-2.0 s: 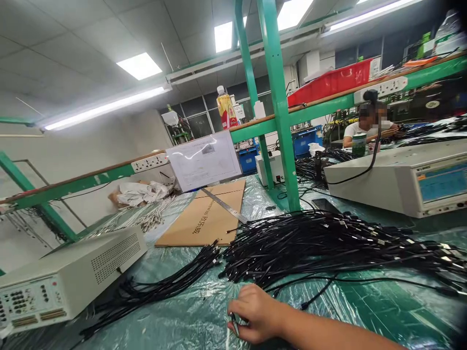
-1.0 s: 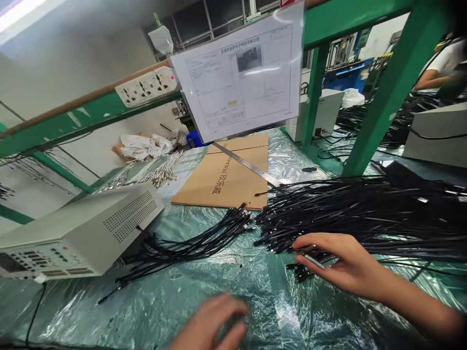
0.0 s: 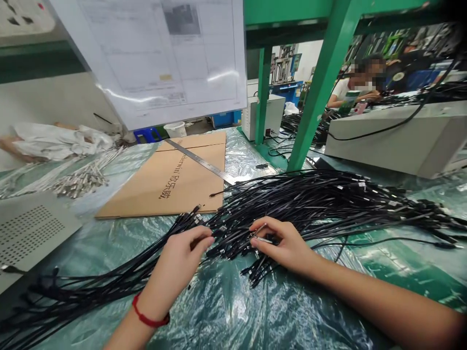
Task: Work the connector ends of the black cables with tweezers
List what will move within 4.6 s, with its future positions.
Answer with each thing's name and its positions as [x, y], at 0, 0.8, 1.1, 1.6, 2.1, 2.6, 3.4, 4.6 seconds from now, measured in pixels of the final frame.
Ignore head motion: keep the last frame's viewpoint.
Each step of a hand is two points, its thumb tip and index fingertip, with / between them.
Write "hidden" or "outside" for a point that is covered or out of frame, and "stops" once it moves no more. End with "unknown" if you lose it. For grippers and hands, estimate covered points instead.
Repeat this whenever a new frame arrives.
small metal clipper-like tweezers: [260, 235] [256, 252] [250, 262] [252, 263] [252, 263] [254, 262] [255, 268] [254, 270]
black USB cable: [137, 272] [180, 272] stops
left hand: [213, 238]/[214, 245] [238, 262]/[243, 259] [237, 262]/[242, 261] [239, 265]/[243, 263] [239, 265]/[243, 268] [241, 266]/[245, 267] [237, 264]/[241, 261] [242, 271]/[243, 272]
right hand: [252, 241]/[251, 233] [248, 253]/[249, 246] [246, 267]/[240, 255] [245, 269]/[243, 256] [246, 267]/[243, 257] [248, 266]/[244, 258] [249, 272]/[247, 259] [250, 274]/[243, 266]

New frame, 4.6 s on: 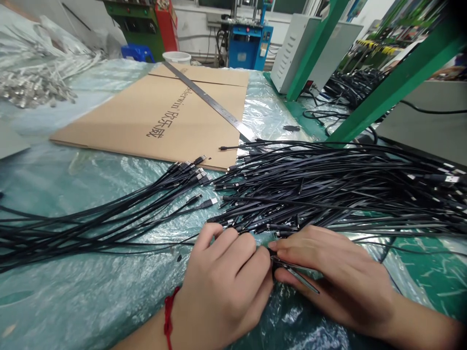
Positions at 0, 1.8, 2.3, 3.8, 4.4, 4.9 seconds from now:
small metal clipper-like tweezers: [295, 270] outside [315, 245] [294, 274] [298, 272] [294, 230]
black USB cable: [164, 248] [384, 177] hidden hidden hidden hidden
black USB cable: hidden hidden [112, 254] [147, 248] stops
left hand: [267, 263]/[267, 262] [209, 226]/[204, 224] [243, 233]/[256, 227] [264, 257]/[265, 260] [265, 259]/[265, 263] [258, 258]/[272, 253]
right hand: [282, 272]/[275, 259] outside [298, 248]/[296, 230] [278, 281]/[280, 259] [281, 272]/[284, 261] [281, 243]/[281, 231]

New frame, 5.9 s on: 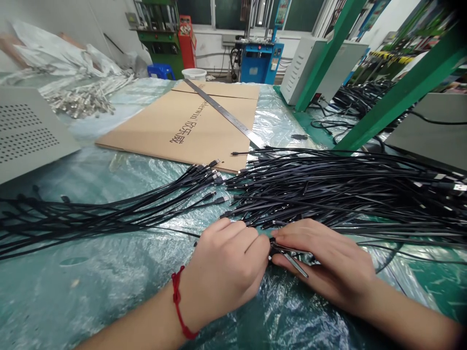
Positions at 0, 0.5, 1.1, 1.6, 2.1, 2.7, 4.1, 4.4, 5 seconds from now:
small metal clipper-like tweezers: [291, 258] [298, 243] [305, 208] outside outside [322, 227] [289, 250] [300, 241] [303, 245]
black USB cable: [171, 230] [175, 227] [159, 229] [340, 177] hidden hidden hidden hidden hidden
black USB cable: hidden hidden hidden hidden hidden [158, 233] [166, 230] stops
left hand: [262, 247]/[257, 260] [268, 245]/[270, 246] [261, 228]/[265, 221] [197, 180]/[198, 180] [190, 179]/[194, 184] [267, 237]/[272, 232] [264, 239]/[264, 243] [267, 240]/[269, 241] [269, 240]/[270, 240]
right hand: [279, 259]/[278, 244] [285, 243]/[284, 232] [294, 214]/[294, 204] outside outside [307, 229]/[307, 215] [281, 249]/[279, 242] [289, 239]/[289, 228] [286, 244]/[290, 231]

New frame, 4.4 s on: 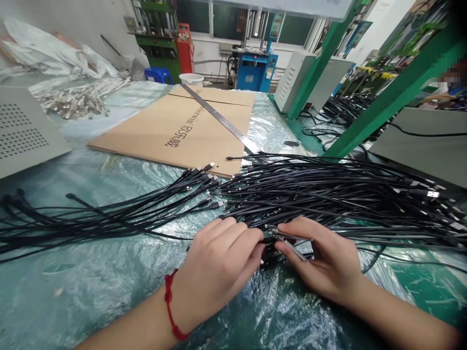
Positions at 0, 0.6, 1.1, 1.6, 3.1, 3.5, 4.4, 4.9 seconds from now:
small metal clipper-like tweezers: [289, 244] [292, 249] [284, 261] [285, 258] outside [300, 227] [288, 250] [286, 254]
black USB cable: [161, 234] [160, 235] [160, 235] [160, 235] [348, 184] hidden hidden hidden
black USB cable: hidden hidden hidden hidden hidden [119, 248] [141, 252] [141, 254]
left hand: [258, 244]/[260, 245] [260, 244]/[261, 244] [254, 243]/[256, 249] [256, 245]/[255, 253] [196, 204]/[196, 207] [250, 225]/[249, 223] [254, 248]/[260, 251] [253, 252]/[256, 260]
right hand: [280, 243]/[279, 232] [276, 247]/[279, 235] [274, 257]/[272, 247] [277, 253]/[272, 245] [441, 136]/[445, 140] [294, 238]/[287, 222] [276, 252]/[274, 241] [276, 254]/[272, 246]

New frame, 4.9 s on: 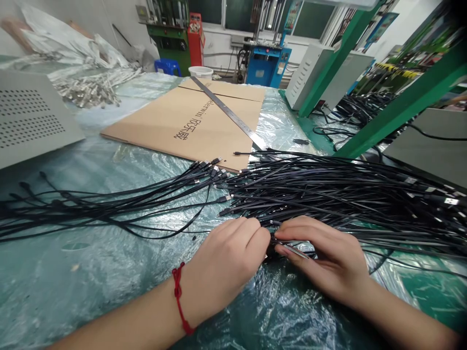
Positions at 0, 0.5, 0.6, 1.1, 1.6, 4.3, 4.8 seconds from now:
small metal clipper-like tweezers: [292, 249] [296, 235] [299, 231] [290, 218] [300, 257] hidden [345, 187]
black USB cable: [152, 238] [150, 236] [151, 236] [155, 232] [155, 233] [397, 149] hidden
black USB cable: hidden hidden hidden hidden hidden [126, 231] [152, 234]
left hand: [259, 244]/[261, 252] [268, 238]/[270, 236] [269, 241]/[272, 234] [261, 236]/[275, 231] [266, 239]/[273, 234] [213, 194]/[221, 188] [234, 211]/[259, 202]
right hand: [281, 248]/[279, 240] [283, 238]/[283, 226] [285, 236]/[284, 222] [282, 227]/[277, 219] [287, 249]/[288, 238] outside [344, 193]/[350, 186]

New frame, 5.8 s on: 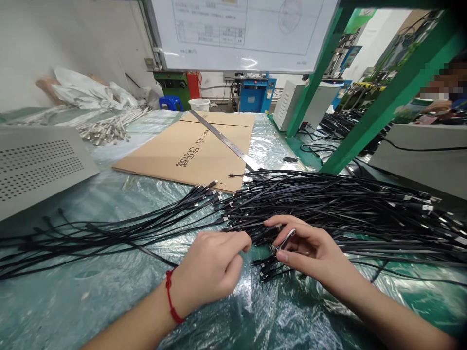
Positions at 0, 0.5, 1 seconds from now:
small metal clipper-like tweezers: [285, 240] [280, 243] [277, 247]

